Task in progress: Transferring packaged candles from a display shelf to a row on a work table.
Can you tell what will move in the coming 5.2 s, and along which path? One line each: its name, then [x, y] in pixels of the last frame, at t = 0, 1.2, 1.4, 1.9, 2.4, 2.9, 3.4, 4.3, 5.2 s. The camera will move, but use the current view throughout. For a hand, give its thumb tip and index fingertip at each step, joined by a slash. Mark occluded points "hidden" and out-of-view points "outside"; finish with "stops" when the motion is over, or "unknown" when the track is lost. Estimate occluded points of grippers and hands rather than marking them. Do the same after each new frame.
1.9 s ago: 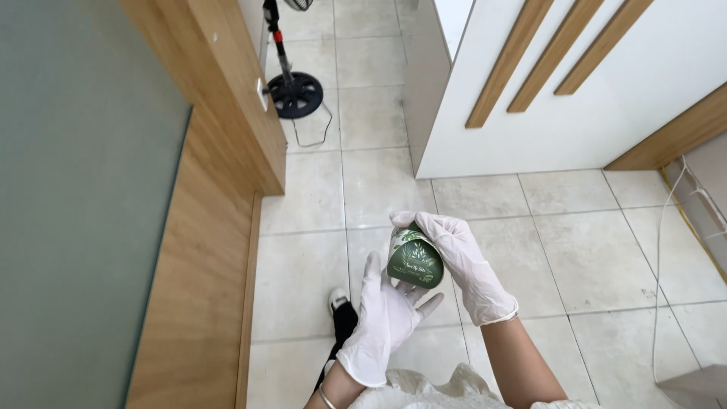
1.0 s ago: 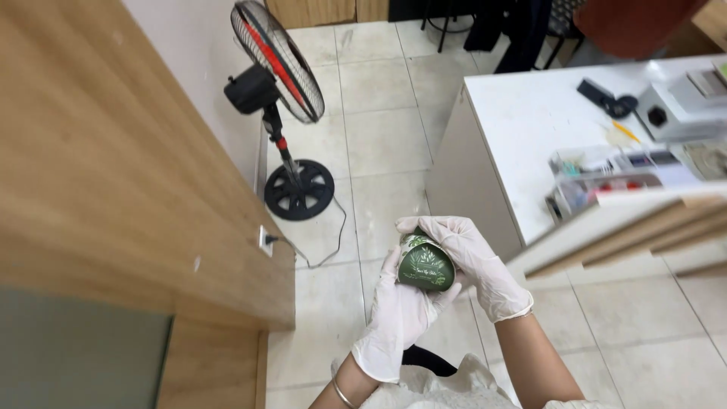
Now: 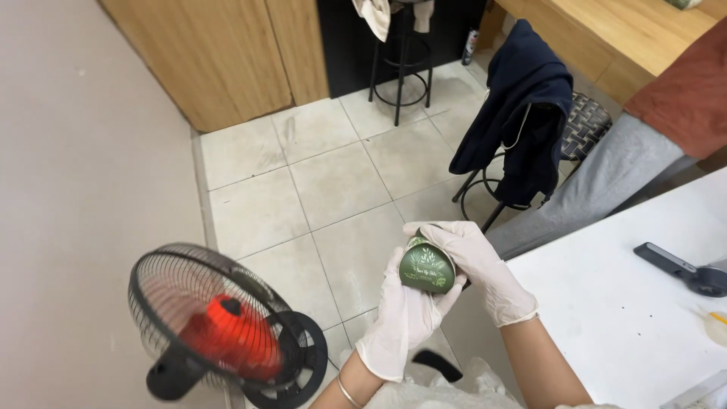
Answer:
green leaf-patterned candle box: [426, 264] [431, 5] outside outside outside outside outside outside outside
left hand: [396, 246]/[440, 248] [420, 6]/[443, 13] outside outside outside outside outside outside outside
right hand: [423, 229]/[408, 234] outside outside outside outside outside outside outside outside

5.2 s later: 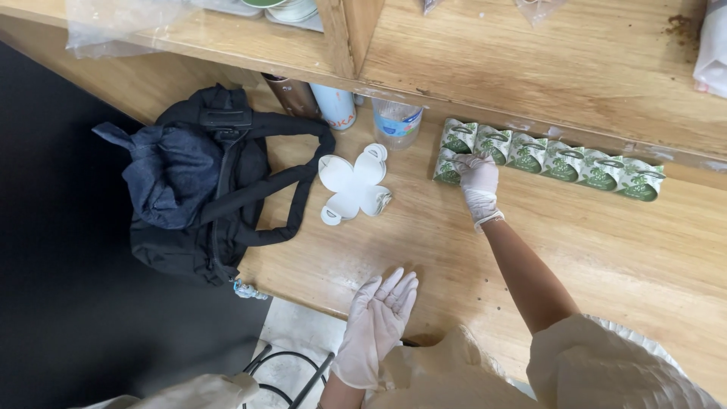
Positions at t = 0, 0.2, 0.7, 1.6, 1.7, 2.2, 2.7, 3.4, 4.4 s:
left hand: [375, 278]/[400, 271] [374, 279]/[399, 271] [379, 283]/[405, 275] [345, 328]/[321, 312] [319, 363]/[290, 348] outside outside outside unknown
right hand: [454, 164]/[457, 157] [453, 161]/[455, 154] [450, 168]/[465, 153] [352, 300]/[334, 268] [330, 320]/[308, 292] outside outside outside outside

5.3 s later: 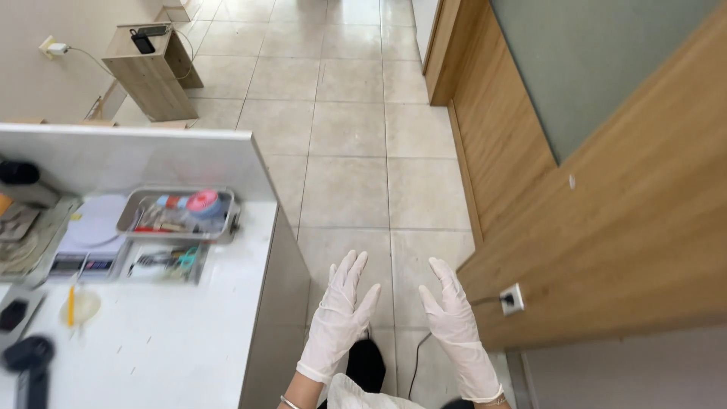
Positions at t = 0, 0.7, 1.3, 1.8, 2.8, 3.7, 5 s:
left hand: [376, 291]/[360, 254] [408, 86]/[396, 64] [392, 15]/[384, 1] outside outside outside outside
right hand: [423, 291]/[435, 261] [424, 110]/[437, 82] [412, 30]/[416, 11] outside outside outside outside

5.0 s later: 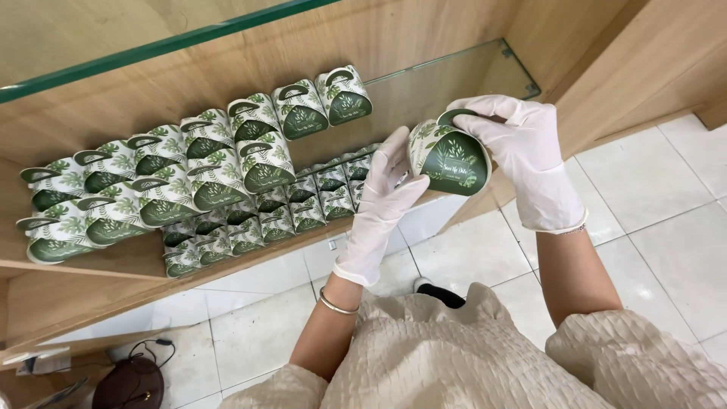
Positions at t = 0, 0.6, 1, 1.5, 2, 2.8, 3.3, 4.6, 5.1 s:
green leaf-patterned candle box: [450, 156] [485, 151] [501, 142] [520, 134] [507, 137] [503, 167] [500, 174] outside outside
left hand: [428, 183]/[405, 129] [456, 175]/[450, 141] [486, 173]/[461, 131] [526, 195]/[493, 137] [529, 186]/[490, 119] [492, 186]/[476, 156] [485, 190]/[473, 167] outside outside
right hand: [459, 117]/[456, 108] [582, 145]/[494, 93] [532, 161]/[528, 104] [530, 156]/[574, 110] [523, 199]/[625, 125] [514, 191]/[575, 133] [505, 193]/[562, 143] outside outside

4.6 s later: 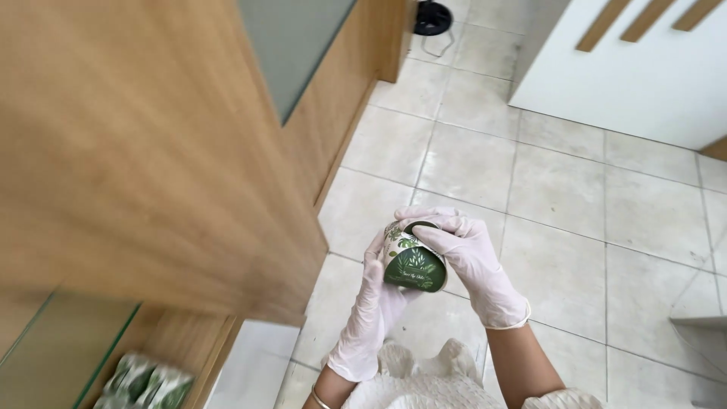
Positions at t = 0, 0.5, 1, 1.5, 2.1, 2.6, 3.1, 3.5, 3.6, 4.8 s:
green leaf-patterned candle box: [413, 258] [457, 135] [460, 35] outside outside outside outside outside outside outside
left hand: [370, 264]/[390, 227] [440, 120]/[466, 126] [451, 21]/[470, 33] outside outside outside outside outside outside outside
right hand: [418, 229]/[405, 225] [463, 109]/[456, 108] [479, 7]/[466, 17] outside outside outside outside outside outside outside

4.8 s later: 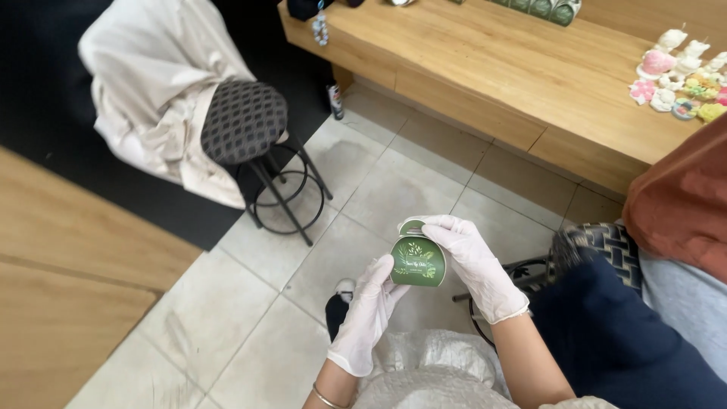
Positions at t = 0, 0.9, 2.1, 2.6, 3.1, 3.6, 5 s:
green leaf-patterned candle box: [417, 257] [415, 46] outside outside outside outside outside
left hand: [385, 261]/[395, 255] [401, 53]/[410, 57] outside outside outside outside outside
right hand: [425, 228]/[410, 225] [431, 48]/[428, 51] outside outside [480, 4]/outside outside [455, 22]/[468, 0]

